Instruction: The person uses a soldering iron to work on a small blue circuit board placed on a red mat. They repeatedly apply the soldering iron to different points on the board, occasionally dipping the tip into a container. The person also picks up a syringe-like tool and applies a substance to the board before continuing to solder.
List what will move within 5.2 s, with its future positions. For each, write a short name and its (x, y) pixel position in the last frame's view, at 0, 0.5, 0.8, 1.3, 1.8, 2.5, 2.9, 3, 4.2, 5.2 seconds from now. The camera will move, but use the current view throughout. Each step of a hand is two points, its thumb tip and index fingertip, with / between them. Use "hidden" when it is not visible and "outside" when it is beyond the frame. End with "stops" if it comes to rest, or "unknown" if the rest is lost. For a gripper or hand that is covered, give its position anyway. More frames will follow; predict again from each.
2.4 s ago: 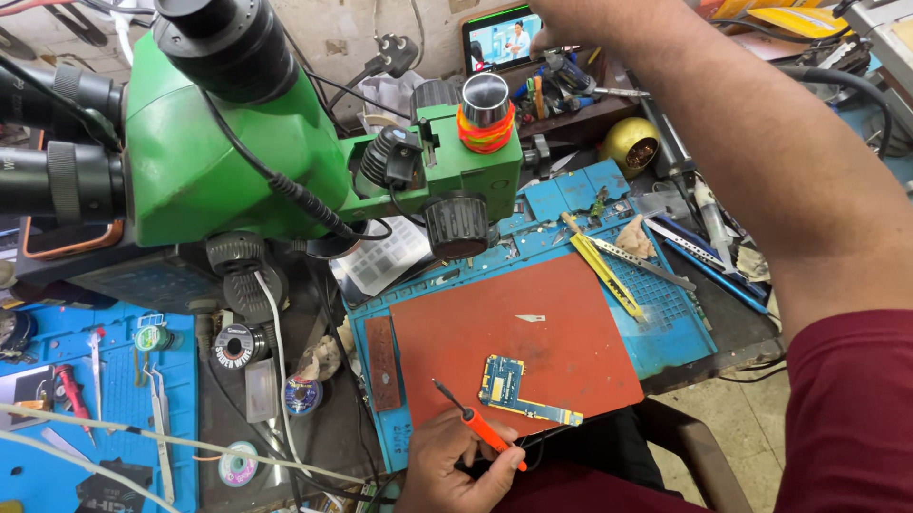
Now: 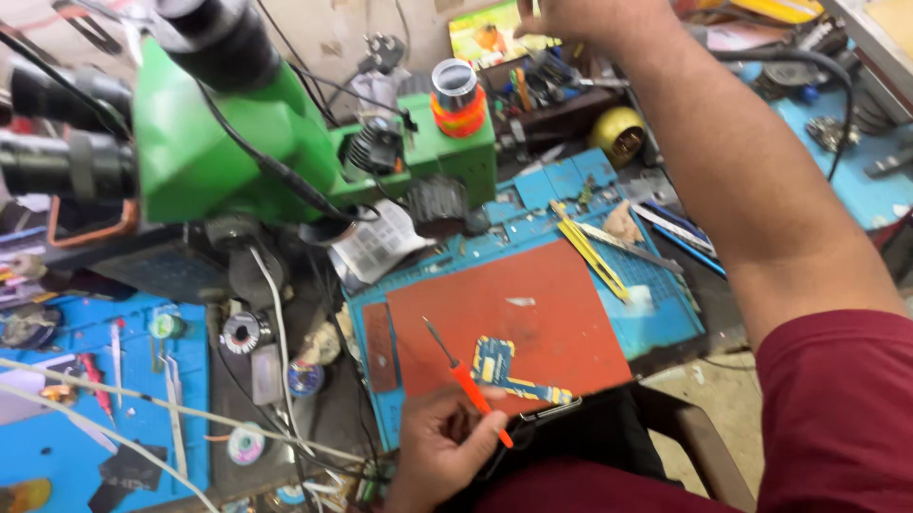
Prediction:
orange-handled soldering iron: (471, 388) (491, 397) (490, 399) (488, 400) (489, 395) (491, 395) (486, 392) (482, 388) (597, 342) (563, 382)
small blue L-shaped circuit board: (501, 370) (501, 370) (501, 370) (501, 370) (501, 370) (501, 370) (501, 370) (501, 370) (497, 365) (485, 343)
left hand: (498, 418)/(498, 398) (510, 433)/(514, 410) (511, 433)/(514, 410) (510, 433)/(511, 410) (512, 430)/(514, 407) (512, 428)/(514, 405) (510, 429)/(509, 409) (506, 422)/(508, 402) (493, 392)/(456, 298) (457, 352)/(453, 291)

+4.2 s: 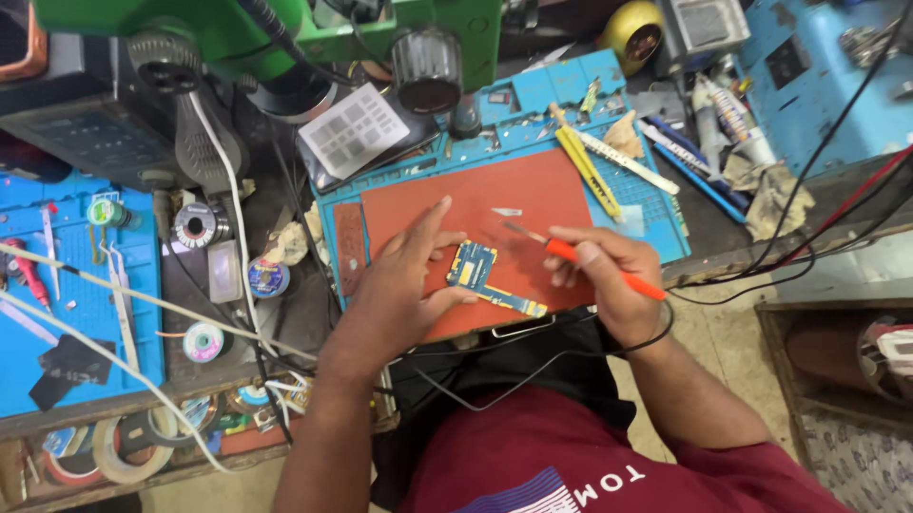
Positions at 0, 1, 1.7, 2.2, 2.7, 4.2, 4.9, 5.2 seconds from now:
orange-handled soldering iron: (585, 261) (546, 295) (549, 288) (549, 291) (558, 281) stops
small blue L-shaped circuit board: (479, 276) (463, 250) stops
left hand: (473, 302)/(441, 201) (438, 260)/(439, 192) stops
right hand: (583, 250)/(559, 233) (519, 280)/(518, 264) (518, 284)/(517, 265) (522, 275)/(519, 259) (526, 272)/(523, 255) stops

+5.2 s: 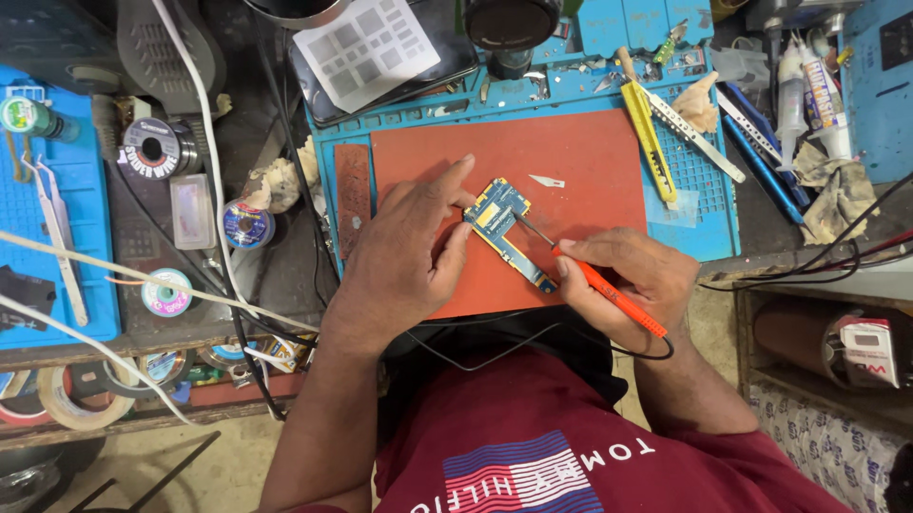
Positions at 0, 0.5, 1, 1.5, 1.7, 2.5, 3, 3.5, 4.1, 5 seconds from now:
orange-handled soldering iron: (593, 278) (590, 277) (586, 279) (587, 281) (586, 282) (582, 284) (583, 286) (598, 290) (616, 263) (581, 187)
small blue L-shaped circuit board: (499, 221) (498, 222) (498, 221) (498, 221) (498, 221) (498, 220) (498, 221) (499, 221) (506, 230) (477, 244)
left hand: (466, 232)/(465, 157) (467, 231)/(466, 157) (468, 231)/(466, 155) (468, 229)/(467, 156) (469, 229)/(468, 155) (467, 231)/(467, 156) (467, 232)/(467, 157) (468, 231)/(468, 157) (468, 246)/(493, 140) (457, 275)/(440, 178)
right hand: (561, 259)/(568, 242) (559, 260)/(567, 245) (559, 262)/(565, 245) (557, 262)/(564, 245) (556, 263)/(563, 247) (551, 269)/(558, 250) (549, 271)/(555, 253) (568, 275)/(571, 260) (589, 257)/(592, 229) (555, 196)/(570, 165)

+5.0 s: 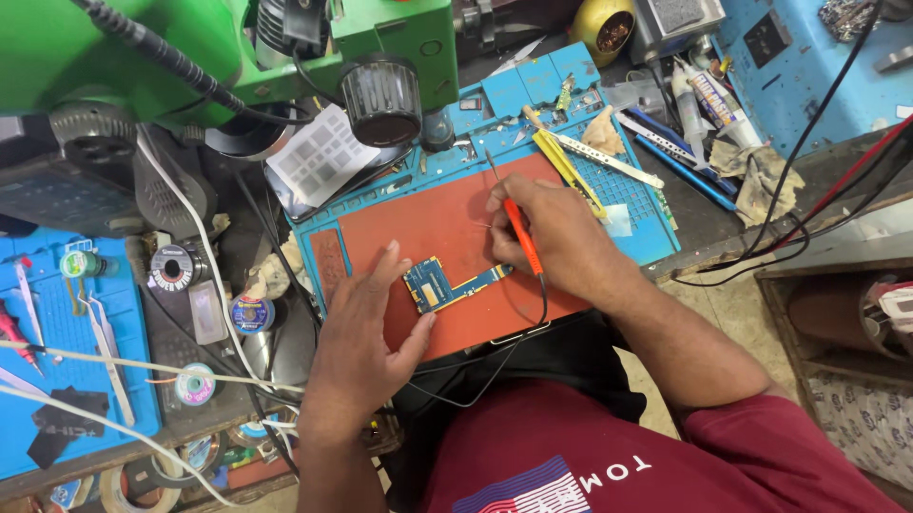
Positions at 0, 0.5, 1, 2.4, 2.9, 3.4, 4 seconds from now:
orange-handled soldering iron: (516, 221) (603, 219) (552, 287) (540, 291) (533, 292) stops
small blue L-shaped circuit board: (438, 288) (456, 247) stops
left hand: (429, 319)/(391, 241) (458, 282)/(410, 216) (457, 280)/(405, 215) stops
right hand: (497, 234)/(502, 206) (563, 204)/(559, 184) (522, 281)/(524, 265) (507, 281)/(508, 267) (505, 281)/(504, 264) (504, 280)/(502, 261) (499, 282)/(498, 259)

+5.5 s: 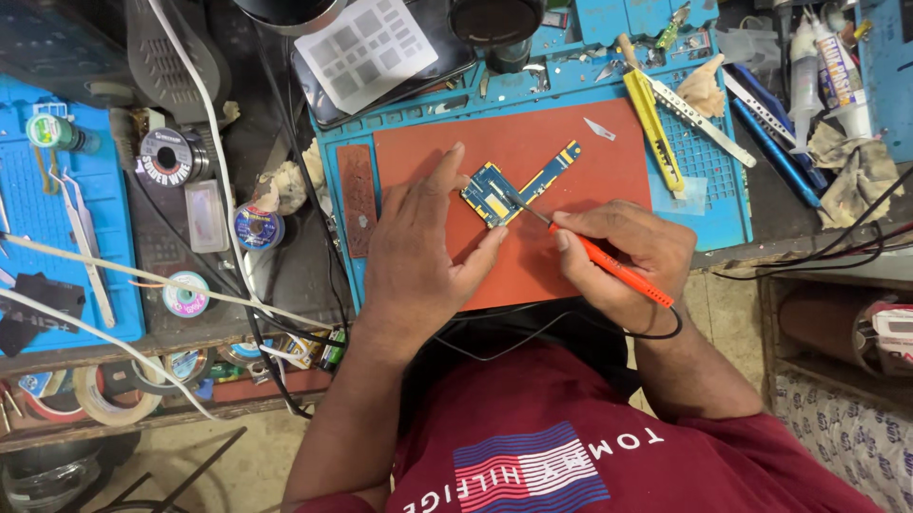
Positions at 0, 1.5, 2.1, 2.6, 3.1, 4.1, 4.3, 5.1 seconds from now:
orange-handled soldering iron: (595, 254) (577, 248) (574, 246) (568, 246) (573, 240) (572, 247) stops
right hand: (562, 232)/(563, 213) (545, 234)/(547, 207) (541, 234)/(542, 206) (538, 235)/(540, 205) stops

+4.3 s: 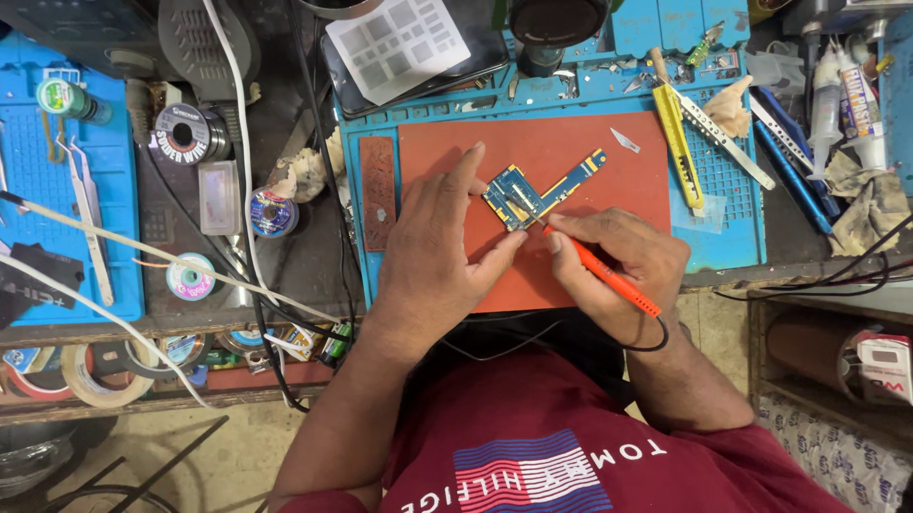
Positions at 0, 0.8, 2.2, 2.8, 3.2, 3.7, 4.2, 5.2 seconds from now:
left hand: (517, 241)/(476, 142) (518, 241)/(477, 141) (520, 240)/(462, 133) stops

